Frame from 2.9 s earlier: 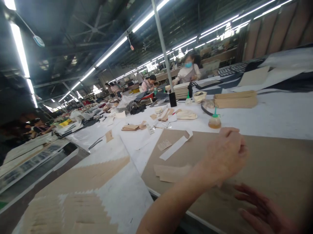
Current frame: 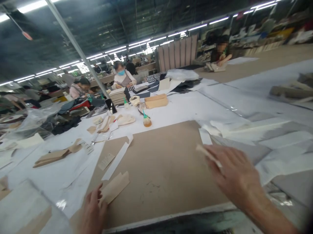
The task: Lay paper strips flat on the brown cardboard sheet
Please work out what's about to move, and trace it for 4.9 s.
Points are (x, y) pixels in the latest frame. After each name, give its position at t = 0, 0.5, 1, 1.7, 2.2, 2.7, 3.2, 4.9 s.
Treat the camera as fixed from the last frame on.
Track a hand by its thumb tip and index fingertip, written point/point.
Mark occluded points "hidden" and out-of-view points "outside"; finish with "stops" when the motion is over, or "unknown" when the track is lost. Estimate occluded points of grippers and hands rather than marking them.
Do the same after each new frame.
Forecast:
tan paper strip: (208, 155) (169, 177) (164, 178) (157, 187) (163, 186) (168, 184) (169, 187) (169, 187)
layered tan paper strips: (110, 192) (102, 201) stops
long white paper strip: (205, 137) (205, 137) (205, 137) (205, 137) (205, 137) (205, 137) (205, 137) (242, 137)
left hand: (104, 196)/(101, 184) (151, 203)/(139, 189) (164, 193)/(151, 179) (147, 200)/(144, 182) (133, 191)/(129, 183) (162, 203)/(164, 193) (160, 204)/(164, 189) (204, 174)/(205, 169)
right hand: (212, 159)/(205, 148) (167, 199)/(161, 183) (175, 203)/(167, 184) (190, 185)/(180, 179) (198, 191)/(186, 181) (193, 184)/(189, 181) (202, 193)/(193, 187) (216, 158)/(218, 160)

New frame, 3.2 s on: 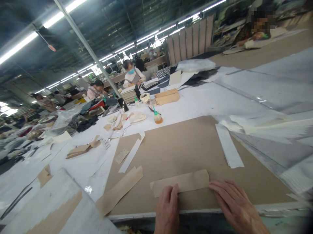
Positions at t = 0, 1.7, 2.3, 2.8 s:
long white paper strip: (229, 146) (251, 139) (251, 162) (242, 167)
left hand: (173, 200)/(177, 186) (221, 174)/(223, 169) (222, 142)/(215, 132) (223, 143)/(214, 129)
right hand: (219, 194)/(208, 187) (236, 157)/(239, 160) (238, 175)/(241, 179) (249, 153)/(242, 153)

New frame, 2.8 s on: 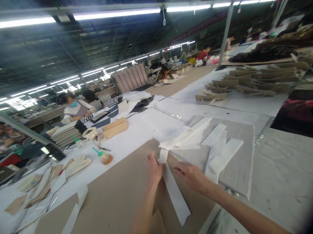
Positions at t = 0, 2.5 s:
long white paper strip: (174, 192) outside
left hand: (163, 164)/(154, 153) outside/(142, 220)

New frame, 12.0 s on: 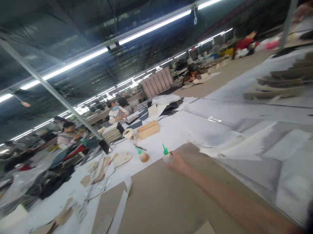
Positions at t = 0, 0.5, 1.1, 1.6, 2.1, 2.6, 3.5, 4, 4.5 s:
whitish glue bottle with green nozzle: (167, 157) (158, 147) stops
right hand: (166, 164)/(169, 154) (157, 151)/(158, 145) (197, 216)/(170, 213) unknown

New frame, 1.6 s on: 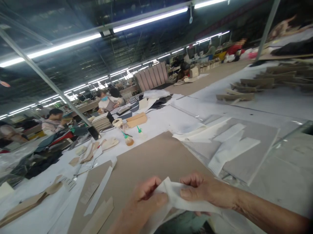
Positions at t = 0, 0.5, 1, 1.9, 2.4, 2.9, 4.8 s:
long white paper strip: (159, 207) outside outside outside outside hidden hidden
white paper strip: (196, 204) outside outside outside outside outside hidden
left hand: (167, 196)/(164, 199) outside outside outside/(268, 220) (286, 225)/(276, 213) (268, 224)/(254, 196) unknown
right hand: (181, 194)/(180, 204) outside outside outside outside outside unknown

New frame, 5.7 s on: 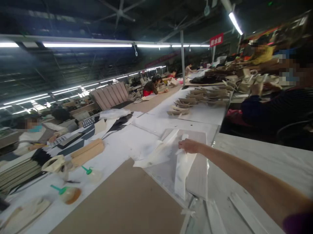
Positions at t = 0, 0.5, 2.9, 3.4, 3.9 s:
grey board carrying white strips: (179, 162) (179, 162) (179, 190) (164, 189) (165, 178)
right hand: (184, 149)/(182, 149) (184, 147)/(181, 147) (170, 223)/(173, 212) (121, 221)/(127, 214) (161, 183)/(159, 179)

